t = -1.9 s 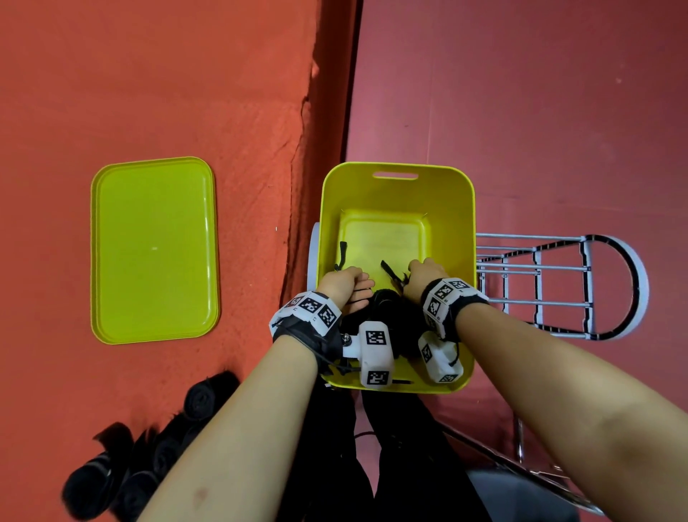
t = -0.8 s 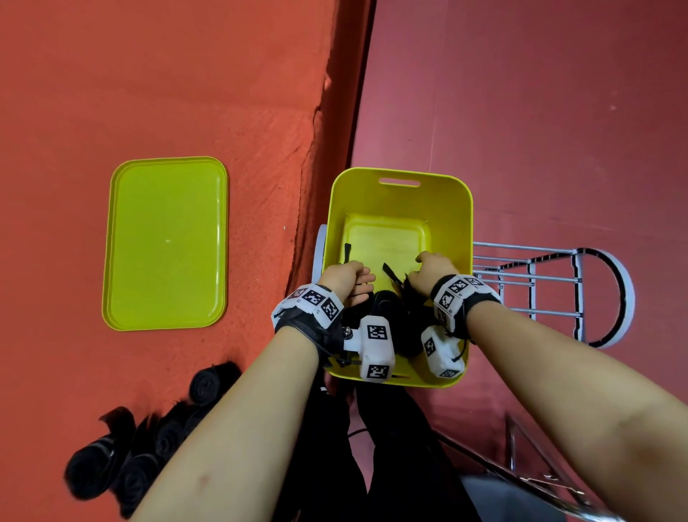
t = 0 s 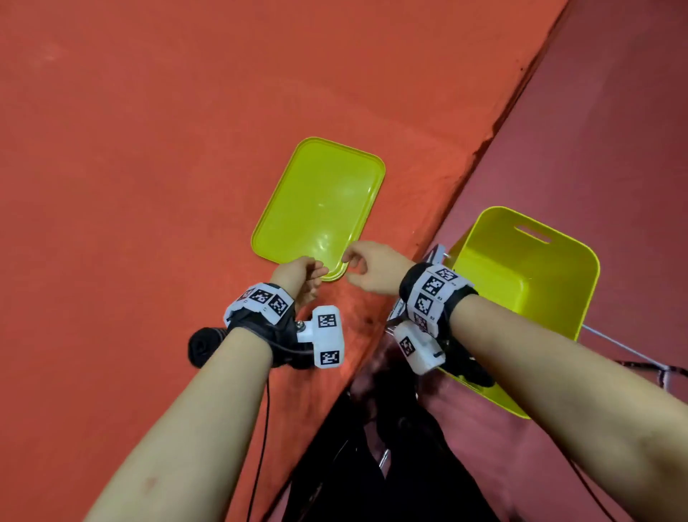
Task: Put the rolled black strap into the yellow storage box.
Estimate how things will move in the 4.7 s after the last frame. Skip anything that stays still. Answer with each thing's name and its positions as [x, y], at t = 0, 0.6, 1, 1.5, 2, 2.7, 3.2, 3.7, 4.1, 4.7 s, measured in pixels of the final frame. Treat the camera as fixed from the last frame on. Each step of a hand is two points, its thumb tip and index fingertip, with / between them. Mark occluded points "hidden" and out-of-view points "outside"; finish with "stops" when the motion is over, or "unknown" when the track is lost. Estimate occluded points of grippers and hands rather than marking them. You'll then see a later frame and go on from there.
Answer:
rolled black strap: [273, 349] [273, 349] [280, 345] [287, 343] [425, 239] [496, 272] [454, 286] stops
rolled black strap: [313, 339] [305, 351] [302, 347] [306, 342] [456, 258] [501, 290] [468, 302] [469, 304] [469, 310] [471, 311]
left hand: [310, 260]/[319, 264] [257, 331]/[264, 316] [280, 366]/[291, 338] [291, 347]/[290, 334] [443, 243]/[427, 223] [496, 279]/[501, 262] [457, 292]/[458, 280] [451, 294]/[451, 279] [453, 292]/[451, 279] [460, 296]/[455, 281]
right hand: [347, 274]/[343, 260] [307, 374]/[298, 330] [305, 366]/[301, 334] [302, 360]/[301, 331] [448, 272]/[450, 247] [503, 295]/[510, 279] [468, 304]/[476, 292] [486, 314]/[477, 296] [488, 319]/[476, 308] [487, 314]/[481, 305]

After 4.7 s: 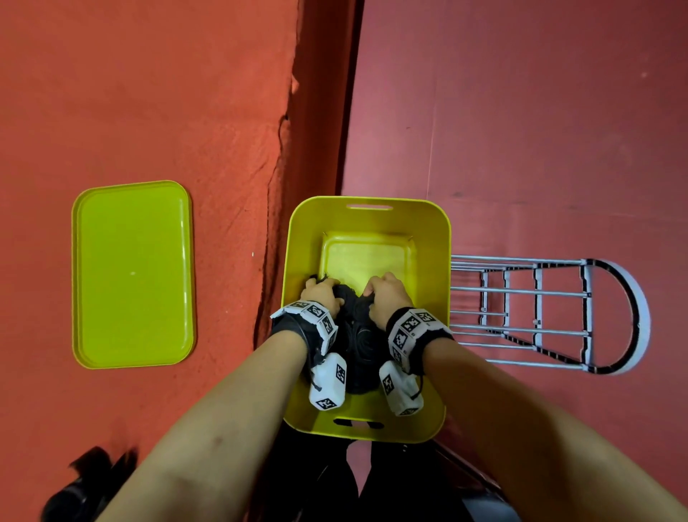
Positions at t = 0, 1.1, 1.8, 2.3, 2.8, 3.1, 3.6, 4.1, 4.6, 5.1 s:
rolled black strap: [73, 498] [73, 498] [73, 498] [77, 503] [77, 496] [76, 493] [85, 486] [92, 485] [70, 351] [341, 278]
rolled black strap: hidden hidden outside outside outside outside [103, 489] [106, 477] [121, 377] [396, 285]
left hand: [339, 298]/[333, 279] [244, 251]/[254, 244] outside outside/[46, 498] [96, 501]/[69, 484] [83, 497]/[61, 482] [91, 493]/[71, 477] [108, 500]/[75, 483] [96, 386]/[47, 333] [364, 301]/[323, 262]
right hand: [375, 306]/[366, 296] [296, 231]/[282, 233] [62, 511]/[55, 465] outside/[132, 471] outside/[105, 499] outside/[113, 487] [123, 502]/[125, 449] [128, 490]/[127, 444] [136, 390]/[161, 332] [383, 306]/[414, 265]

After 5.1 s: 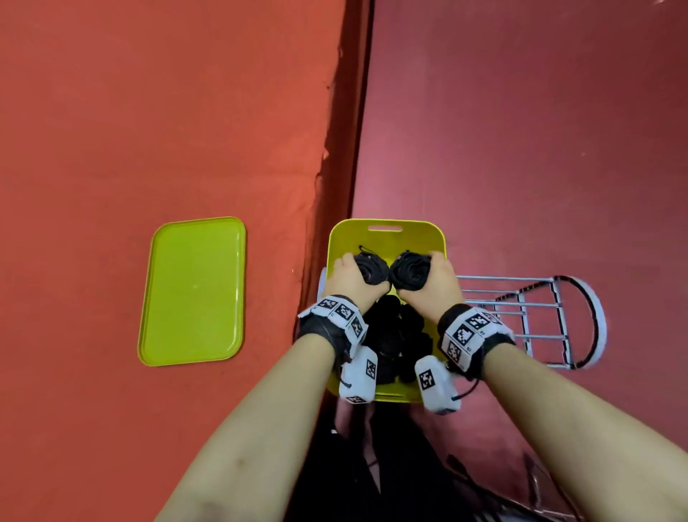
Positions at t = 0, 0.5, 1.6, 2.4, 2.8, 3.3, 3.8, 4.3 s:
rolled black strap: [411, 271] [388, 271] [392, 269] [390, 271] stops
left hand: [389, 282]/[357, 260] [373, 278]/[348, 258] [372, 270]/[347, 256] [361, 277]/[345, 254] [361, 278]/[354, 264] [365, 309]/[370, 286] [372, 318]/[369, 298] [369, 301]/[365, 296]
right hand: [401, 290]/[421, 262] [376, 285]/[398, 264] [377, 278]/[401, 268] [395, 279]/[401, 267] [399, 283]/[404, 271] [397, 290]/[404, 272] stops

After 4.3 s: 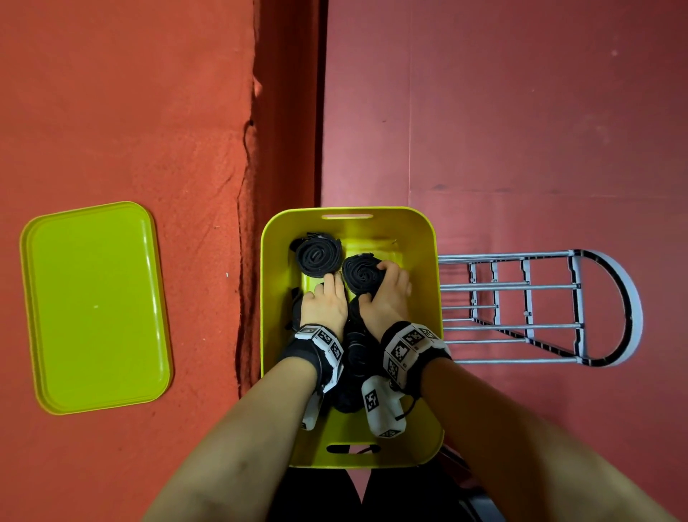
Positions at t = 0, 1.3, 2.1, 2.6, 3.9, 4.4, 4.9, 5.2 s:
rolled black strap: [319, 255] [319, 255] [315, 255] [315, 266] [326, 276] [326, 275] [318, 283] [318, 283]
rolled black strap: [363, 273] [365, 272] [349, 278] [350, 277] [353, 276] [354, 274] [358, 280] [358, 280]
left hand: [335, 307]/[332, 294] [349, 328]/[330, 296] [324, 294]/[321, 255] [320, 304]/[316, 283] [334, 303]/[313, 261] [333, 297]/[306, 248] [312, 262]/[311, 253] [271, 269]/[277, 265]
right hand: [368, 296]/[378, 267] [360, 292]/[376, 253] [351, 292]/[350, 261] [352, 291]/[352, 260] [351, 297]/[357, 260] [347, 291]/[365, 251] [371, 273]/[375, 256] [390, 277]/[380, 272]

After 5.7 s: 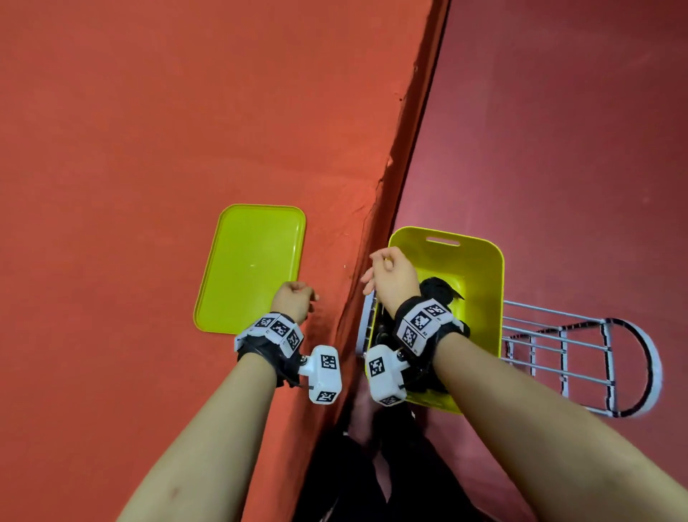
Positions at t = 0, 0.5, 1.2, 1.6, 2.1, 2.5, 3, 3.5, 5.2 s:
yellow box lid: [251, 267] [251, 267] [239, 244] [349, 201] [450, 250] [439, 328] [427, 317] stops
left hand: [306, 292]/[309, 290] [266, 333]/[269, 342] [228, 297]/[220, 295] [307, 258]/[303, 244] [381, 265]/[366, 251] [380, 335]/[381, 345] [370, 333]/[365, 323] [376, 321]/[368, 323] [379, 324]/[370, 319]
right hand: [376, 256]/[370, 260] [308, 320]/[305, 315] [294, 288]/[291, 289] [371, 146]/[349, 184] [505, 274]/[488, 278] [497, 344]/[503, 356] [501, 342]/[500, 335] [492, 316]/[499, 323] [495, 310]/[503, 318]

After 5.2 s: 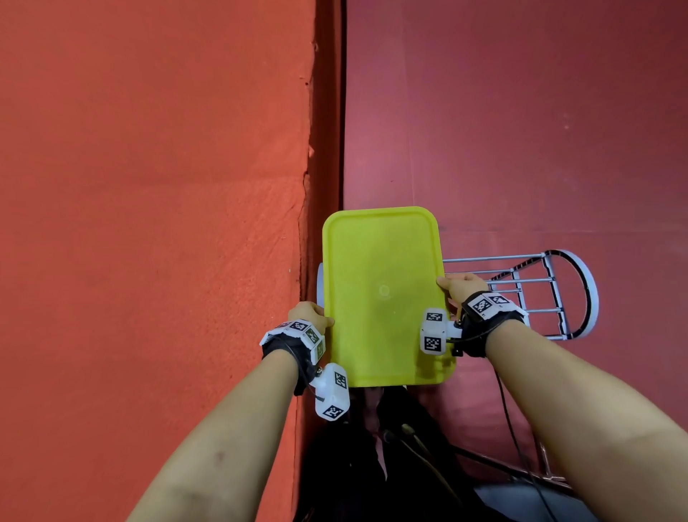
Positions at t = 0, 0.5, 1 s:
right hand: [437, 276]/[446, 283] [432, 339]/[446, 335] [442, 368]/[460, 365]

